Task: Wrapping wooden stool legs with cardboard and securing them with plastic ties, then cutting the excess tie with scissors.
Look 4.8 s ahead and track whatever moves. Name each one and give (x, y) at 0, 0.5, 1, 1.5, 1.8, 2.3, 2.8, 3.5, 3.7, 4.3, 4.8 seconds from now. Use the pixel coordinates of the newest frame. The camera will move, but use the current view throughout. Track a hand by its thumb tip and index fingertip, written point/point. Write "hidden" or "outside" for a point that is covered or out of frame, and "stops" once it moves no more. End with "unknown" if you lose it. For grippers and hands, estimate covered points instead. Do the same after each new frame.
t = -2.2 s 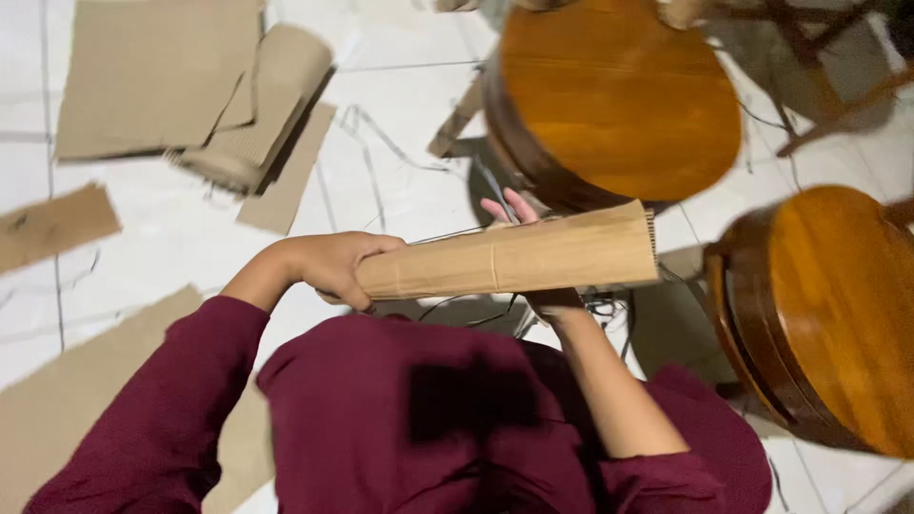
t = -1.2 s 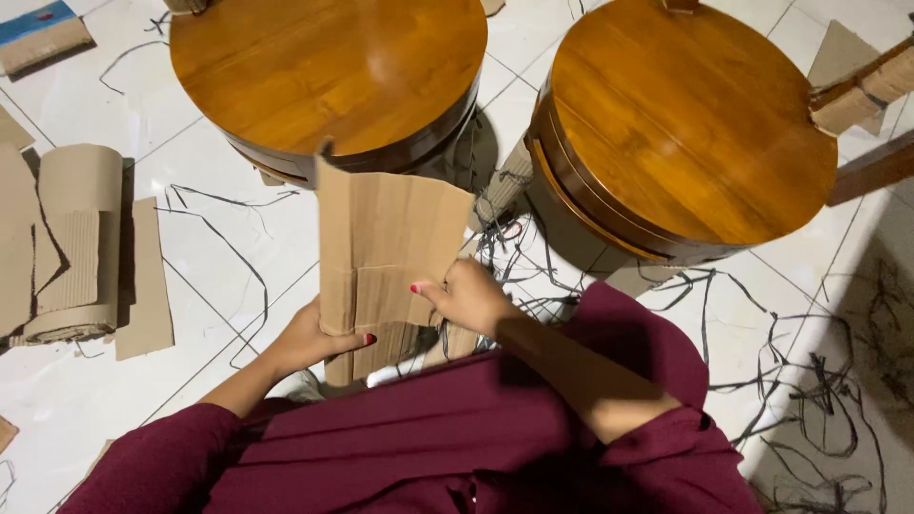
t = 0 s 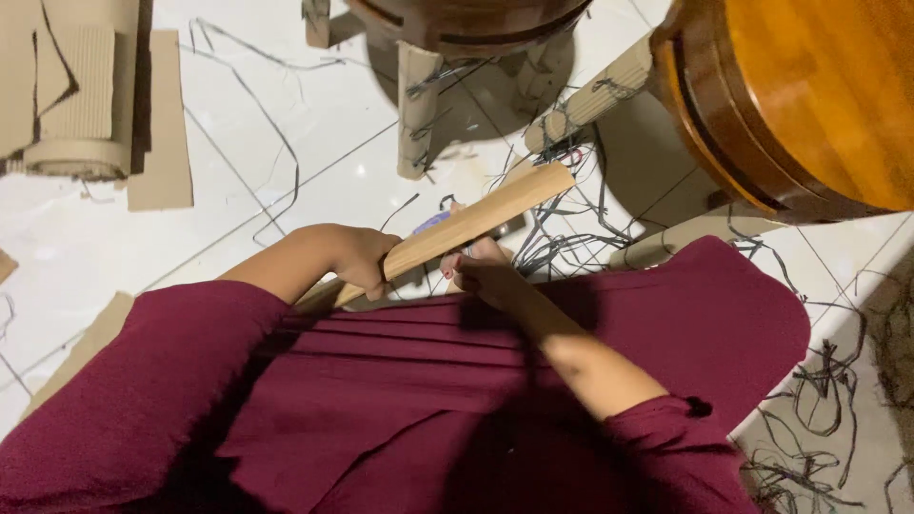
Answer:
folded brown cardboard sheet: (450, 233) (509, 186) (449, 231) (424, 98) (416, 95) (392, 84) (433, 118) (500, 206) (537, 254) (504, 305) (499, 287)
round wooden chair with both back posts wrapped: (464, 14) (464, 14) (464, 14) (464, 14) outside outside outside outside outside outside outside
round wooden chair with one back post wrapped: (828, 93) (828, 93) (828, 93) (809, 25) (827, 27) (766, 31) (744, 57) (767, 56) stops
left hand: (371, 306)/(394, 264) (415, 215)/(425, 184) (418, 197)/(408, 182) (385, 71)/(372, 75) (376, 68)/(375, 71) (352, 57)/(355, 68) (405, 91)/(405, 88) (395, 207)/(421, 210) (508, 242)/(512, 192) (403, 20)/(442, 61) (423, 35)/(431, 78)
right hand: (438, 254)/(445, 272) (517, 184)/(522, 200) (704, 202)/(706, 212) (721, 198)/(708, 192) (705, 202)/(677, 217) (618, 207)/(589, 200) (622, 211)/(605, 223) (617, 220)/(588, 201) (638, 243)/(628, 244) (529, 263)/(524, 264) (524, 249)/(519, 252)

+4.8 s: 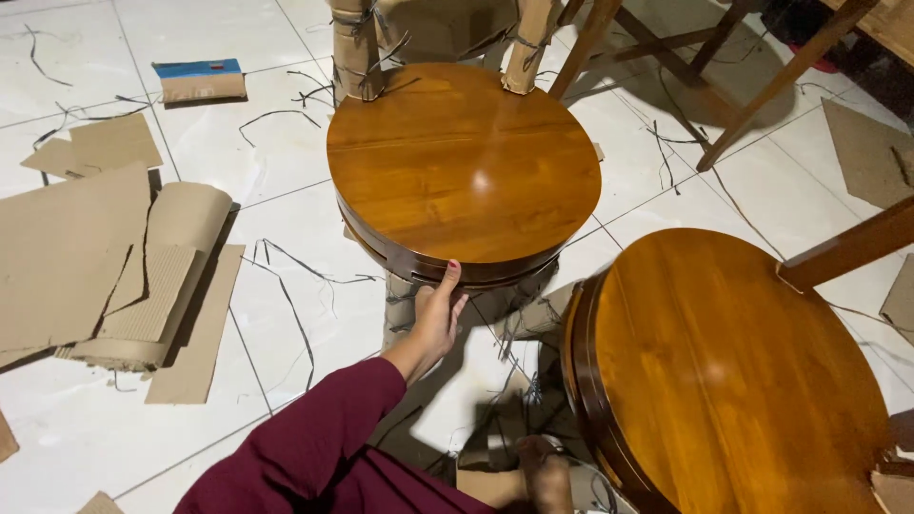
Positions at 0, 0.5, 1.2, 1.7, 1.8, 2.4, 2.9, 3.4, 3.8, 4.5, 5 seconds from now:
folded brown cardboard sheet: (493, 488) (481, 488) hidden hidden hidden (501, 471) outside (523, 504) (508, 491) (661, 506) (675, 488)
round wooden chair with both back posts wrapped: (464, 164) (448, 158) (422, 154) (397, 147) stops
round wooden chair with one back post wrapped: (743, 378) (743, 378) (743, 378) (743, 378) (743, 378) (743, 378) (749, 381) (728, 380) (699, 322) (697, 313) (666, 283)
grey plastic tie: (578, 468) (574, 471) (556, 471) (555, 456) (556, 457) (562, 448) (624, 513) (574, 479) (533, 450) (750, 423) (755, 405)
left hand: (447, 264)/(450, 290) (424, 248)/(433, 269) (341, 207)/(349, 231) (298, 214)/(333, 208) (296, 213)/(330, 208) (361, 255)/(370, 263) (615, 452)/(628, 441) (601, 403)/(566, 389) (565, 299)/(526, 302) (572, 326)/(551, 344) (585, 348)/(534, 328)
right hand: (524, 449)/(519, 449) (518, 458)/(511, 464) (523, 479)/(519, 475) (528, 486)/(525, 487) (528, 486)/(527, 485) (536, 473)/(533, 471) outside (569, 485)/(577, 460) (542, 468)/(531, 468) (713, 417)/(734, 421) (712, 396)/(722, 396)

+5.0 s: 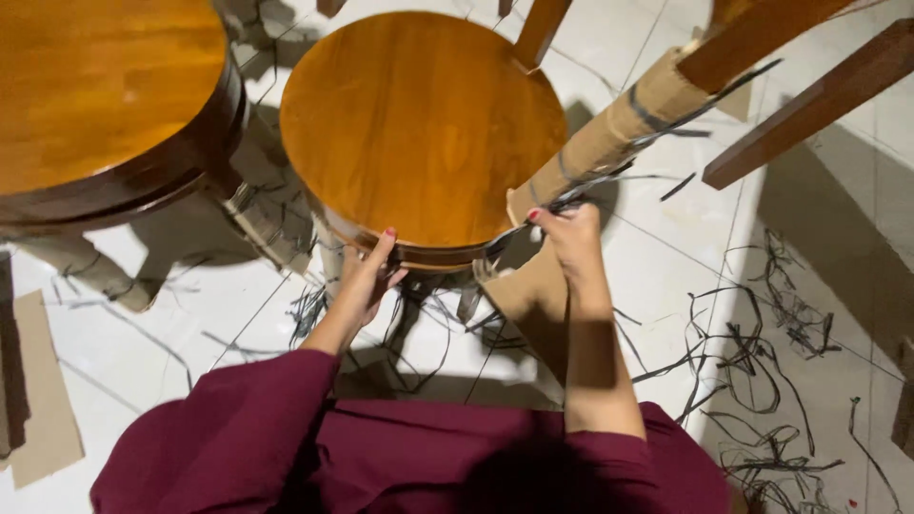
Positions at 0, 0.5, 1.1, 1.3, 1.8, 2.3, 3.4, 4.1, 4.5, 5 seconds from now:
folded brown cardboard sheet: (531, 307) (499, 316) (450, 343) (438, 337) (447, 321) (442, 313) (444, 280) (441, 292) (436, 289) (432, 290)
round wooden chair with one back post wrapped: (421, 128) (410, 143) (421, 132) (420, 132) (414, 146) stops
grey plastic tie: (564, 204) (540, 231) (490, 248) (477, 245) (479, 258) (479, 275) (484, 313) (468, 312) (457, 312) (481, 292)
left hand: (391, 227)/(364, 235) (347, 216)/(335, 229) (314, 162)/(321, 184) (328, 172)/(331, 188) (437, 323)/(437, 283) (441, 314)/(399, 254) (455, 285)/(437, 275) (448, 300)/(437, 304) (453, 300)/(403, 266) (426, 289)/(420, 266)
right hand: (528, 215)/(540, 211) (513, 230)/(529, 268) (463, 253)/(477, 265) (478, 246)/(507, 242) (502, 255)/(488, 263) (507, 264)/(504, 271) (470, 321)/(476, 313) (429, 298)/(440, 282) (438, 290)/(441, 298) (497, 279)/(493, 268)

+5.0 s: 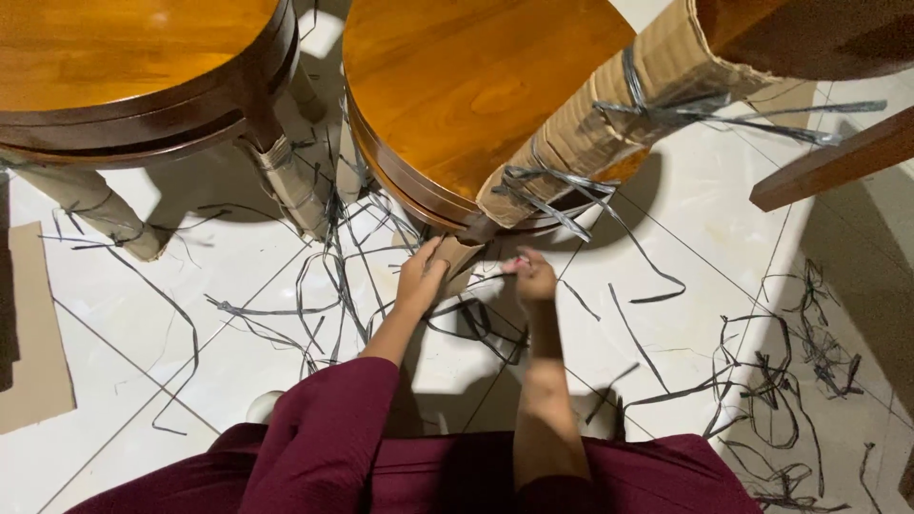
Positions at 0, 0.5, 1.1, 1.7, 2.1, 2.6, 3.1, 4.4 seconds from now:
grey plastic tie: (497, 274) (489, 263) (451, 257) (453, 295) (452, 297) (469, 300) (482, 295) (472, 295)
left hand: (445, 263)/(441, 240) (447, 251)/(450, 257) (435, 258)/(445, 252) (432, 293)/(436, 282) (447, 308)/(452, 313) (457, 305)/(462, 310) (452, 299)/(455, 311) (460, 290)/(475, 279)
right hand: (515, 263)/(513, 251) (496, 270)/(484, 258) (484, 263)/(481, 267) (462, 317)/(466, 311) (446, 321)/(450, 324) (485, 328)/(477, 339) (519, 317)/(529, 308) (457, 299)/(457, 305)

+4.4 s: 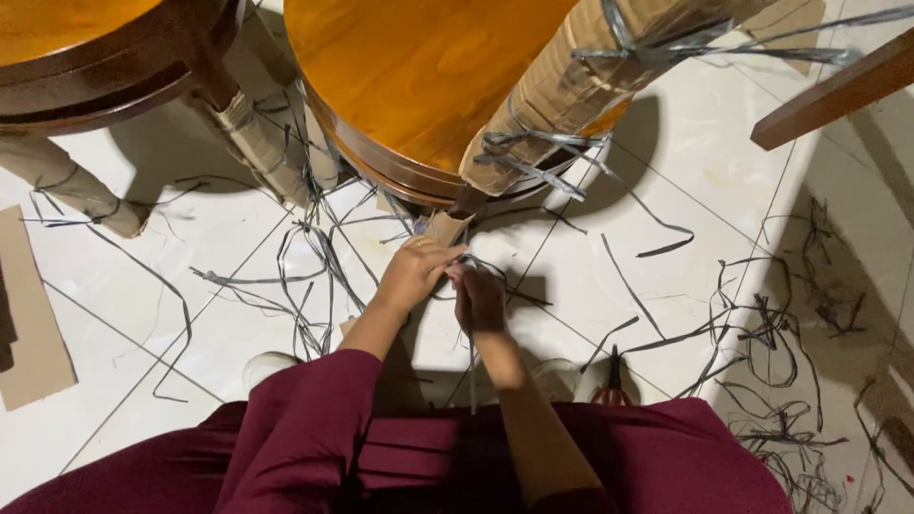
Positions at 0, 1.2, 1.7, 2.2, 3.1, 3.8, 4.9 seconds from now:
grey plastic tie: (464, 268) (451, 245) (445, 262) (430, 255) (432, 231) (446, 252) (450, 235)
left hand: (451, 264)/(465, 252) (440, 242)/(439, 239) (424, 259)/(435, 258) (381, 241)/(366, 240) (359, 211)/(361, 217) (423, 210)/(425, 212) (438, 240)/(439, 248)
right hand: (449, 274)/(450, 279) (453, 264)/(448, 264) (453, 277)/(443, 273) (476, 261)/(472, 266) (478, 246)/(489, 251) (477, 253)/(474, 270) (450, 233)/(471, 256)

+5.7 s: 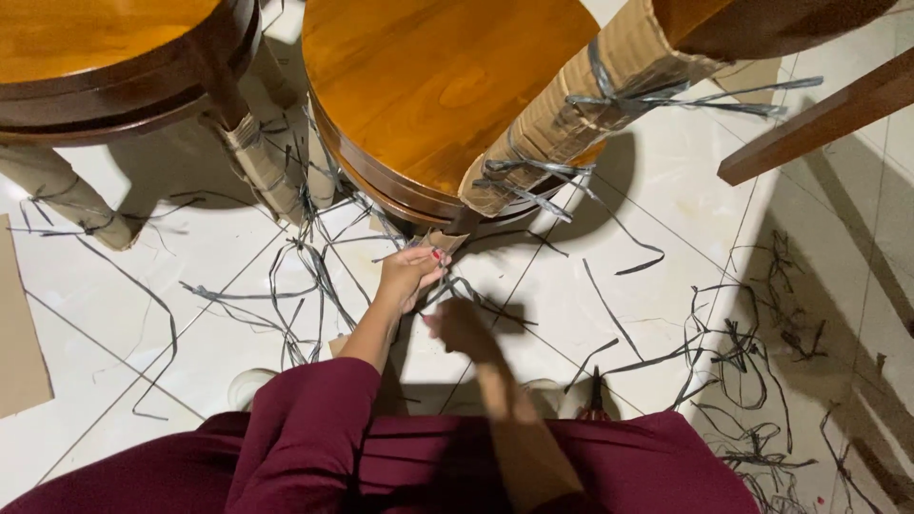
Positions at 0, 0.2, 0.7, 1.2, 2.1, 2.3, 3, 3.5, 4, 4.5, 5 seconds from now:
grey plastic tie: (437, 274) (434, 275) (437, 261) (444, 254) (447, 256) (444, 256) (440, 247) (458, 229) stops
grey plastic tie: hidden hidden hidden hidden hidden hidden (389, 309) (391, 289) (334, 306) (353, 313) (382, 307)
left hand: (438, 253)/(435, 248) (439, 258)/(433, 249) (439, 258)/(434, 246) (436, 248)/(428, 249) (438, 265)/(442, 249) (435, 262)/(439, 256) (411, 242)/(408, 241) (400, 312)/(394, 301) (336, 324)/(335, 312) (349, 335)/(341, 324) (345, 284)/(359, 256)
right hand: (429, 317)/(435, 326) (418, 323)/(429, 329) (435, 264)/(443, 257) (440, 258)/(446, 250) (449, 260)/(458, 244) (446, 261)/(451, 247) (482, 254)/(491, 263) (462, 343)/(470, 346) (454, 338)/(457, 336) (456, 341)/(450, 332) (408, 320)/(405, 316)

